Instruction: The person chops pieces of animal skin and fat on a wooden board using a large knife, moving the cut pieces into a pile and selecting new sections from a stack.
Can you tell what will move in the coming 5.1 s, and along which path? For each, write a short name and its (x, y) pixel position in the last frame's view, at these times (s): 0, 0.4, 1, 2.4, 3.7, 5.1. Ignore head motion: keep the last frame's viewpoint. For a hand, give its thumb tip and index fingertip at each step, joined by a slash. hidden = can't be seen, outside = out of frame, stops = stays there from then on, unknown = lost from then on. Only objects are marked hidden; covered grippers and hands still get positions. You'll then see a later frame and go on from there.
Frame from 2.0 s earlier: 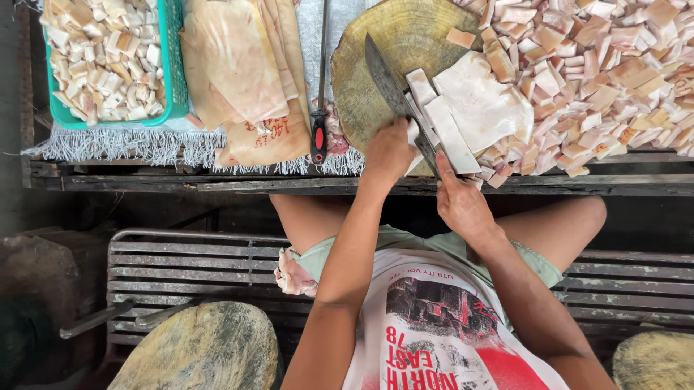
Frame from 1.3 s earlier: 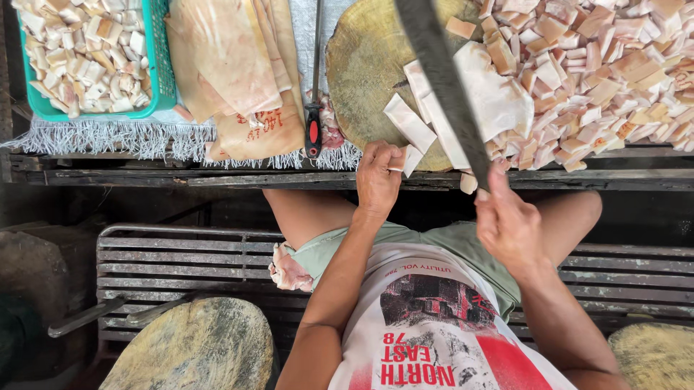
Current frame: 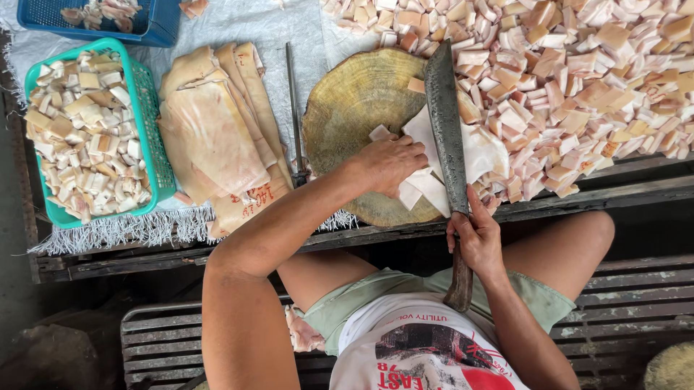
large knife: (451, 163) (445, 161) (415, 128) (464, 156) (453, 175) (436, 172)
white slab of pork skin: (477, 149) (477, 149) (477, 149) (405, 188) (400, 192) (407, 192)
bunch of pork skin strips: (418, 182) (410, 187) (364, 114) (332, 110) stops
left hand: (391, 197)/(419, 165) (390, 199)/(408, 166) (353, 143)/(351, 121) (391, 207)/(370, 185) (394, 208)/(376, 189) (392, 202)/(377, 191)
right hand: (456, 217)/(469, 183) (449, 213)/(461, 180) (421, 181)/(432, 142) (487, 230)/(496, 194) (485, 249)/(486, 214) (474, 256)/(476, 225)

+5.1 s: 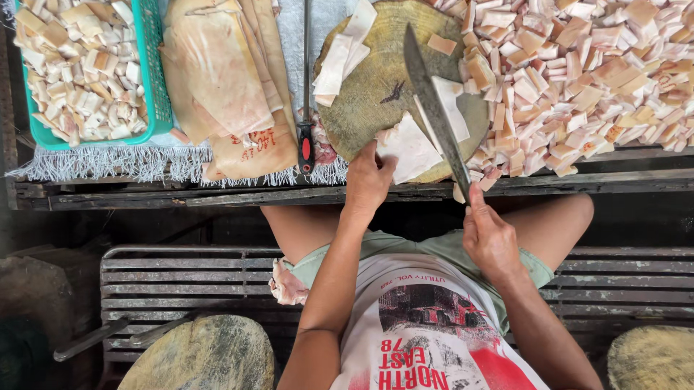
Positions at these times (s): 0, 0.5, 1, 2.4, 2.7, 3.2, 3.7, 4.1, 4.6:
large knife: (442, 128) (583, 108) (432, 131) (494, 129) (486, 134) (483, 134) (471, 130) (471, 130) (458, 121)
bunch of pork skin strips: (447, 108) (447, 108) (447, 108) (437, 133) (428, 134) (432, 143) (430, 146) (423, 153) (384, 65)
left hand: (394, 158)/(379, 146) (390, 157)/(376, 149) (394, 156)/(381, 148) (392, 158)/(467, 109) (397, 154)/(446, 114) (417, 151)/(432, 124) (422, 156)/(440, 124) (425, 161)/(440, 130) (366, 79)/(379, 53)
right hand: (469, 216)/(475, 184) (537, 224)/(564, 198) (467, 213)/(469, 181) (493, 196)/(510, 164) (488, 196)/(503, 165) (483, 196)/(498, 164) (473, 192)/(489, 157) (471, 189)/(484, 155) (461, 181)/(475, 144)

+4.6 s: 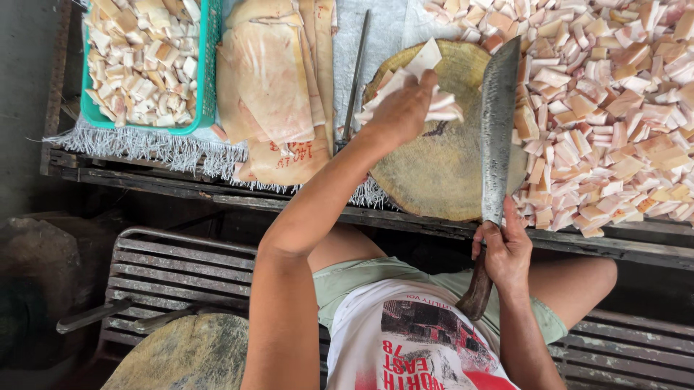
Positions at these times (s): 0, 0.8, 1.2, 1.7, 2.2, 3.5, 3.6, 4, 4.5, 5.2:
large knife: (494, 168) (509, 175) (526, 195) (576, 185) (552, 174) (467, 220) (479, 204) (519, 174) (589, 179) (486, 192)
bunch of pork skin strips: (432, 104) (418, 108) (433, 111) stops
tapered pork skin strip: hidden hidden (477, 190) (472, 192) (468, 193) (479, 187) (492, 180) hidden hidden hidden
pork skin strip: hidden hidden hidden hidden hidden (421, 115) (423, 114) (465, 155) (467, 191) (467, 188)
left hand: (411, 113)/(427, 91) (422, 90)/(425, 83) (443, 201)/(454, 196) (439, 209)/(443, 197) (440, 203)/(443, 193) (404, 143)/(394, 120) (409, 143)/(399, 118) (442, 174)/(449, 165) (419, 204)/(437, 192) (426, 204)/(440, 192)
right hand: (488, 226)/(509, 193) (501, 238)/(522, 203) (525, 266)/(544, 236) (541, 280)/(562, 253) (548, 286)/(576, 261) (505, 300)/(507, 263) (511, 286)/(516, 253) (532, 258)/(543, 225) (558, 283)/(596, 267) (512, 278)/(516, 246)

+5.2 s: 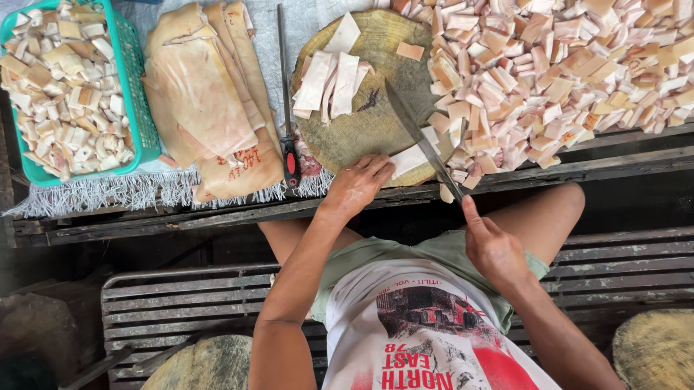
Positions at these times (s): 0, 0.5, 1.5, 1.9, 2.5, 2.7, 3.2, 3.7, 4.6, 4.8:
large knife: (432, 154) (423, 156) (408, 185) (448, 138) (451, 137) (477, 115) (450, 134) (436, 145) (425, 181) (447, 141)
pork skin strip: (412, 155) (410, 157) (399, 159) hidden hidden hidden hidden hidden hidden hidden
left hand: (378, 180)/(388, 165) (382, 177)/(393, 163) (326, 122)/(319, 108) (356, 113)/(332, 85) (380, 182)/(386, 159) (385, 178)/(396, 162) (378, 181)/(390, 168) (382, 178)/(392, 168) (352, 114)/(341, 100) (375, 110)/(350, 89)
right hand: (476, 230)/(471, 198) (473, 234)/(472, 199) (466, 253)/(458, 218) (485, 210)/(483, 176) (485, 215)/(489, 182) (505, 215)/(520, 185) (488, 226)/(496, 195) (479, 236)/(481, 206) (478, 248)/(469, 213) (485, 214)/(484, 182)

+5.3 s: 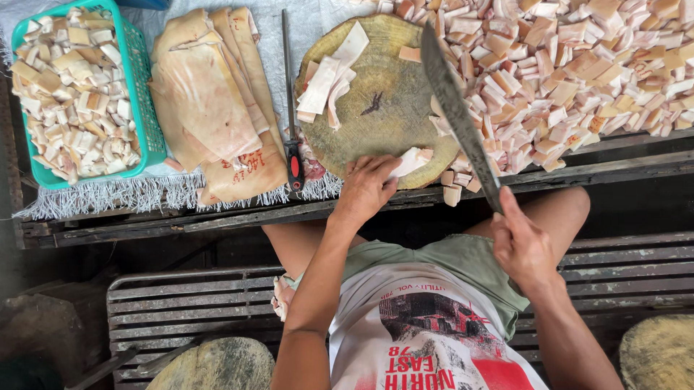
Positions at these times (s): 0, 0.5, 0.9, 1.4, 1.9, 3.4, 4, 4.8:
large knife: (464, 128) (438, 157) (423, 162) (418, 169) (414, 197) (447, 151) (453, 146) (414, 189)
pork skin strip: (319, 87) (319, 87) (319, 87) (319, 87) (331, 87) (409, 168) stops
left hand: (394, 182)/(397, 161) (397, 185)/(393, 166) (399, 183)/(395, 168) (404, 189)/(393, 173) (329, 116)/(307, 89) (375, 182)/(389, 170) (381, 179)/(393, 170) (337, 120)/(329, 101)
right hand: (500, 220)/(510, 189) (479, 240)/(480, 206) (470, 239)/(478, 219) (471, 245)/(463, 212) (472, 260)/(464, 225) (485, 237)/(488, 205) (496, 238)/(504, 207) (478, 257)/(467, 222)

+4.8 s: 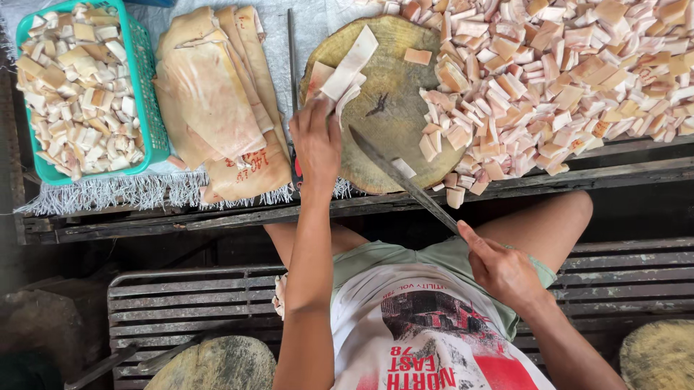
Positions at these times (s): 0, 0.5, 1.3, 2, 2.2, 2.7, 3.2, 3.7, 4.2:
large knife: (412, 188) (449, 138) (451, 126) (471, 115) (456, 138) (454, 139) (438, 149) (424, 167) (430, 151)
long pork skin strip: (351, 62) (357, 60) (366, 54) (406, 169) (407, 170) (413, 165) (410, 165) (408, 164) (404, 165)
left hand: (335, 120)/(327, 101) (345, 89)/(336, 81) (363, 87)/(361, 68) (386, 200)/(384, 172) (385, 201)/(382, 169) (396, 187)/(389, 157) (398, 185)/(392, 156) (401, 182)/(393, 152) (396, 185)/(387, 165)
right hand: (475, 256)/(465, 221) (487, 207)/(484, 174) (487, 198)/(486, 164) (501, 229)/(517, 201) (488, 232)/(493, 205) (483, 228)/(487, 199) (474, 231)/(474, 199) (466, 232)/(464, 201) (471, 238)/(471, 205)

